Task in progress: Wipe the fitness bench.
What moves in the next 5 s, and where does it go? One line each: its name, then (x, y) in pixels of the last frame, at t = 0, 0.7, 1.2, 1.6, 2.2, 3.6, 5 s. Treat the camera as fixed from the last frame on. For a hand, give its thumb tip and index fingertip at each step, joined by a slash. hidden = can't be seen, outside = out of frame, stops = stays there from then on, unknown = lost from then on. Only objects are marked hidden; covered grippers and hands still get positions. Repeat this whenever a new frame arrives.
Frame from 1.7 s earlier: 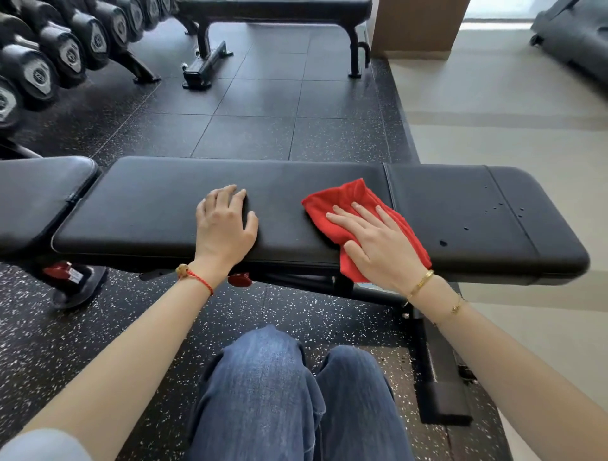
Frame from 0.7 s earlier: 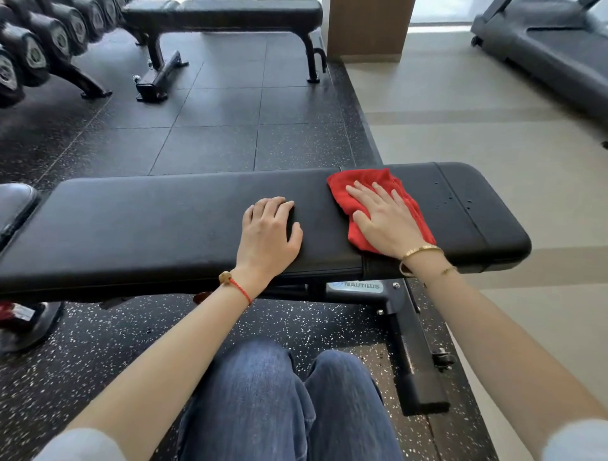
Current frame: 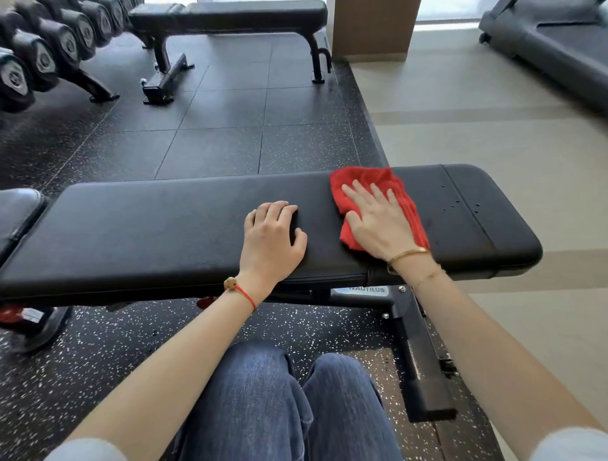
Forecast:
red cleaning cloth: (377, 206) (373, 215) (397, 198) (472, 215) (481, 218) (358, 204) (419, 210)
right hand: (349, 213)/(344, 186) (348, 227)/(339, 199) (369, 200)/(367, 176) (446, 214)/(447, 192) (455, 220)/(455, 195) (336, 209)/(328, 184) (392, 208)/(391, 183)

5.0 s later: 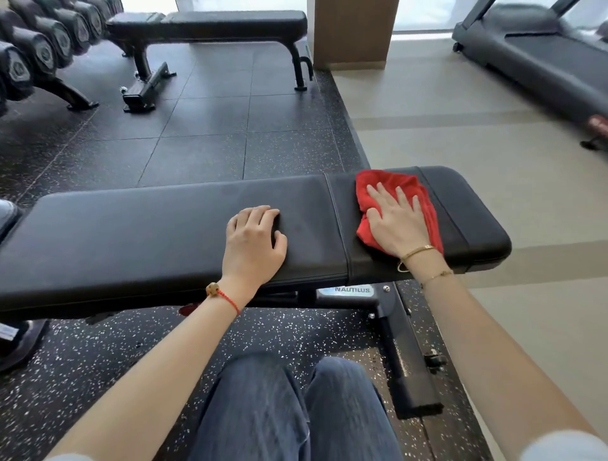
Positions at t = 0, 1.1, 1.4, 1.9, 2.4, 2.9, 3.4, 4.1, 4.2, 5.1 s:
red cleaning cloth: (396, 210) (423, 218) (435, 208) (442, 188) (435, 202) (402, 216) (381, 203) (433, 200) (452, 215) (441, 198)
left hand: (275, 233)/(273, 215) (333, 226)/(326, 204) (341, 228)/(332, 212) (343, 227)/(335, 210) (341, 226)/(333, 211) (329, 228)/(323, 215) stops
right hand: (371, 209)/(369, 185) (404, 221)/(403, 194) (412, 213)/(409, 187) (421, 189)/(412, 169) (417, 205)/(405, 181) (384, 228)/(366, 202) (361, 211)/(347, 188) (412, 206)/(401, 182) (430, 224)/(414, 199) (421, 203)/(410, 179)

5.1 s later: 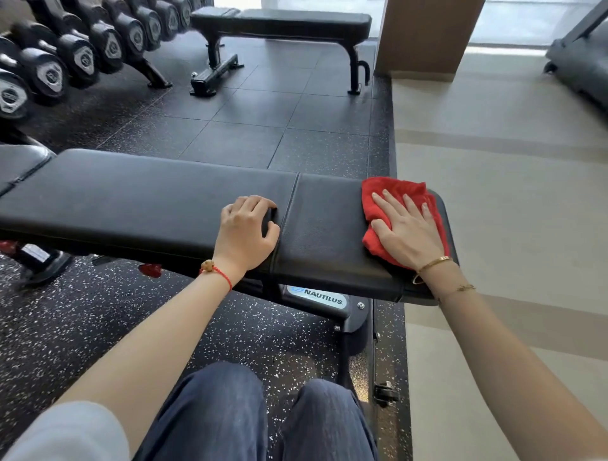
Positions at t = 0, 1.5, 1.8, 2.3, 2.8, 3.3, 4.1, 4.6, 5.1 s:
red cleaning cloth: (400, 219) (209, 216) (227, 197) (219, 194) (208, 199) (181, 195) (194, 202) (184, 198) (233, 186)
left hand: (269, 224)/(272, 211) (149, 204)/(154, 188) (149, 203)/(155, 189) (149, 203)/(155, 187) (110, 198)/(116, 186) stops
right hand: (375, 219)/(375, 192) (183, 222)/(180, 195) (206, 195)/(211, 173) (199, 195)/(203, 171) (193, 206)/(191, 178) (165, 207)/(158, 180) (177, 212)/(175, 185) (165, 207)/(160, 179) (210, 184)/(216, 163)

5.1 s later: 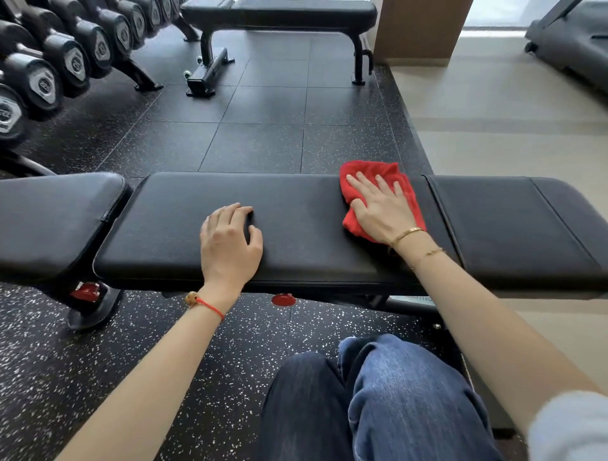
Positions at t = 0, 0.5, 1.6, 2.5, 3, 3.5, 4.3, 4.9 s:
red cleaning cloth: (379, 200) (375, 212) (397, 233) (449, 226) (409, 228) (408, 210) (403, 214) (421, 177)
left hand: (250, 227)/(246, 210) (249, 227)/(246, 210) (261, 225)/(261, 208) (339, 228)/(336, 209) (338, 229)/(336, 209) (339, 229)/(337, 208) (338, 231)/(336, 211) (333, 178)/(341, 166)
right hand: (354, 200)/(349, 176) (355, 215)/(347, 188) (375, 244)/(362, 211) (428, 227)/(419, 200) (389, 239)/(372, 208) (391, 206)/(395, 186) (401, 214)/(409, 188) (429, 181)/(421, 153)

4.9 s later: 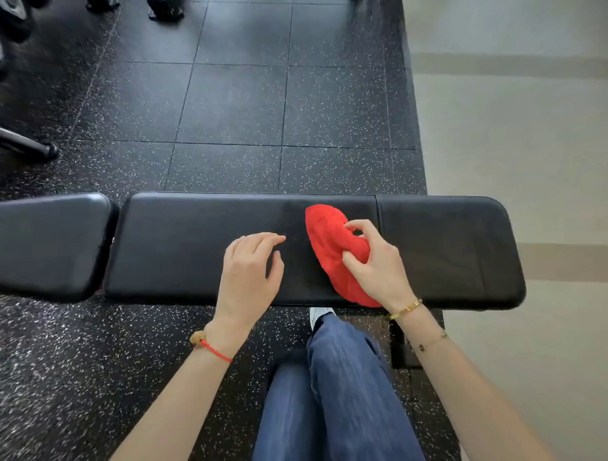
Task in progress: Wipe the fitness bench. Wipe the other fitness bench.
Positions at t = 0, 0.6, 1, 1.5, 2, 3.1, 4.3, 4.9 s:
red cleaning cloth: (341, 254) hidden hidden hidden hidden outside outside outside

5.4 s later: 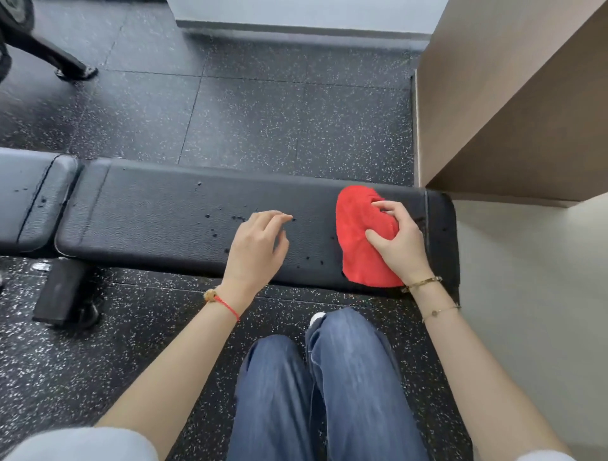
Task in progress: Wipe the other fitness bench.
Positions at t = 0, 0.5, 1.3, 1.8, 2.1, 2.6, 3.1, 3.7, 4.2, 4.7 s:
red cleaning cloth: (368, 237) (367, 242) (353, 249) (401, 234) (429, 248) (412, 255) (372, 253) (396, 256) (389, 233) (355, 227)
left hand: (279, 234)/(286, 220) (284, 243)/(287, 230) (283, 246)/(287, 232) stops
right hand: (369, 234)/(373, 208) (369, 240)/(373, 218) (327, 256)/(324, 227) (373, 231)/(380, 205) (405, 243)/(415, 218) (389, 252)/(393, 225) (350, 259)/(347, 230) (372, 256)/(373, 229) (362, 231)/(364, 205) (330, 226)/(330, 200)

